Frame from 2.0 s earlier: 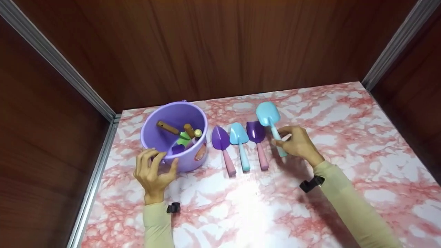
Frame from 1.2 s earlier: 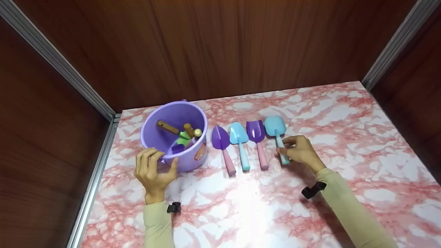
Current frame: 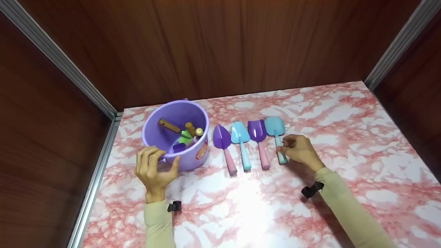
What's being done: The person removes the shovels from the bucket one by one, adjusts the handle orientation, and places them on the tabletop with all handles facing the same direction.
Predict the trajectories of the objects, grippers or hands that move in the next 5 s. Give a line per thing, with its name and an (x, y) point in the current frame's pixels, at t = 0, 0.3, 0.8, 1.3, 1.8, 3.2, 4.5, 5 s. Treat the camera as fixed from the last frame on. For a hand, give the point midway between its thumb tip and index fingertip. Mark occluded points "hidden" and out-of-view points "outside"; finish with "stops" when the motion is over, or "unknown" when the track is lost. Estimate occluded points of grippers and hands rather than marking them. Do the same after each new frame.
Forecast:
green shovel with wooden handle: (179, 132) (179, 132) (179, 132) (179, 132) (179, 132) (166, 115) (174, 105) (173, 123)
right hand: (283, 142) (279, 133) (243, 113) (203, 105) (172, 124) (178, 132) (177, 112) (175, 104)

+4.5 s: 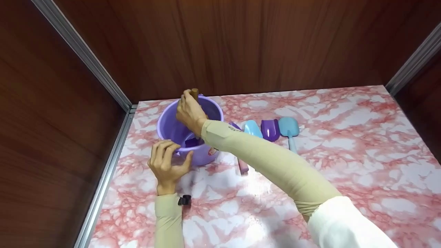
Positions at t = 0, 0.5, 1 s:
green shovel with wooden handle: (193, 100) (192, 117) (196, 96)
right hand: (192, 108) (191, 99) (211, 87)

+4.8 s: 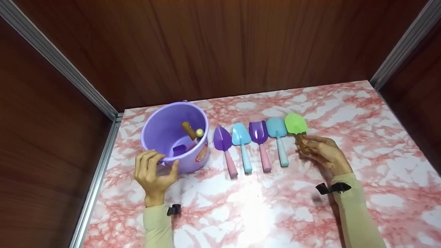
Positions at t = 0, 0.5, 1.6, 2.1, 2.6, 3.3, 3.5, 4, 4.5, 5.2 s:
yellow shovel with wooden handle: (189, 131) (189, 131) (189, 131) (189, 131) (189, 131) hidden hidden hidden hidden (196, 141)
right hand: (304, 136) (305, 137) (306, 144) (306, 133) (251, 113) (186, 135) (188, 139) (195, 137) (187, 136) (183, 123)

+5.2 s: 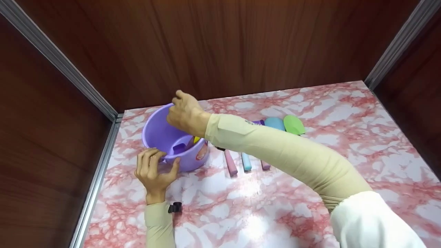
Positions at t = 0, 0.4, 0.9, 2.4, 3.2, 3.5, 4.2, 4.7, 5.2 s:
yellow shovel with wooden handle: (196, 138) (201, 134) (208, 113) (278, 104) (308, 117) (313, 122) (317, 131) (313, 133) (307, 133)
right hand: (184, 121) (190, 110) (217, 87) (289, 120) (313, 132) (318, 137) (321, 144) (322, 142) (301, 114)

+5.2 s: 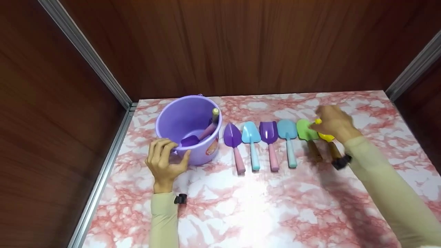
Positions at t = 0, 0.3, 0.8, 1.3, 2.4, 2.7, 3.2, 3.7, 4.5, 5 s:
purple square shovel with pink handle: (198, 138) (198, 138) (198, 138) (198, 138) (194, 139) (193, 140) (192, 139) (190, 136) (185, 127) (194, 114)
right hand: (316, 119) (286, 100) (235, 93) (200, 128) (202, 129) (200, 130) (200, 132) (199, 124) (199, 114) (212, 106)

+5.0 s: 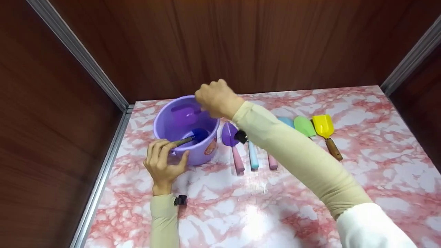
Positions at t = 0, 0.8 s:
purple square shovel with pink handle: (191, 114) (234, 94)
right hand: (208, 106) (255, 99)

